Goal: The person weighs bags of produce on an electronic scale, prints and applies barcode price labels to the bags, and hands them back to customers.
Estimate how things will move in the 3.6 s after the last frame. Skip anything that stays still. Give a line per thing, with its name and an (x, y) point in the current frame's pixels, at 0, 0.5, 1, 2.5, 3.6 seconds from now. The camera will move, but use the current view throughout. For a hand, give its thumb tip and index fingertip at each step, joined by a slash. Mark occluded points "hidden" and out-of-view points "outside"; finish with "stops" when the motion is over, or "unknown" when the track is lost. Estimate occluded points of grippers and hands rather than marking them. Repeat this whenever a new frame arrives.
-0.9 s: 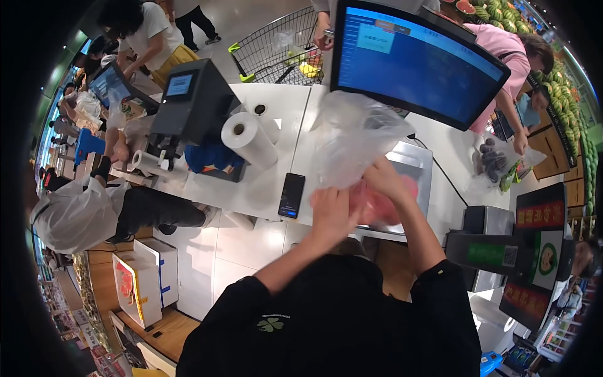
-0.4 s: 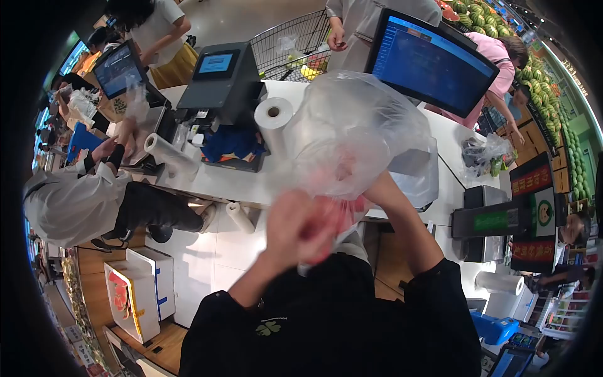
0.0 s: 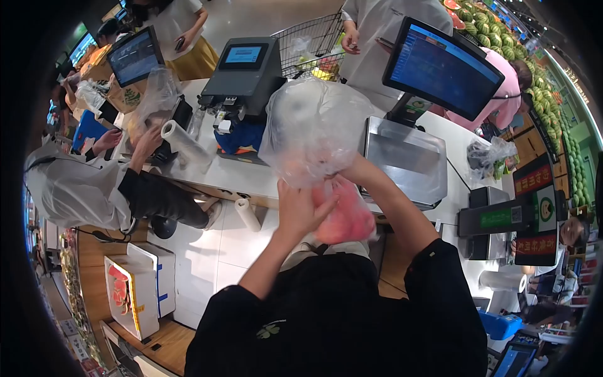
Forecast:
clear plastic bag of red fruit: (330, 179) (267, 197) (270, 161) (250, 139) (344, 56)
left hand: (338, 206)/(322, 175) (286, 223)/(258, 197) (265, 168)/(261, 154) (251, 145)/(251, 129) (337, 127)/(341, 118)
right hand: (313, 168)/(308, 165) (255, 204)/(250, 193) (252, 143)/(243, 133) (240, 102)/(240, 109) (344, 19)/(345, 21)

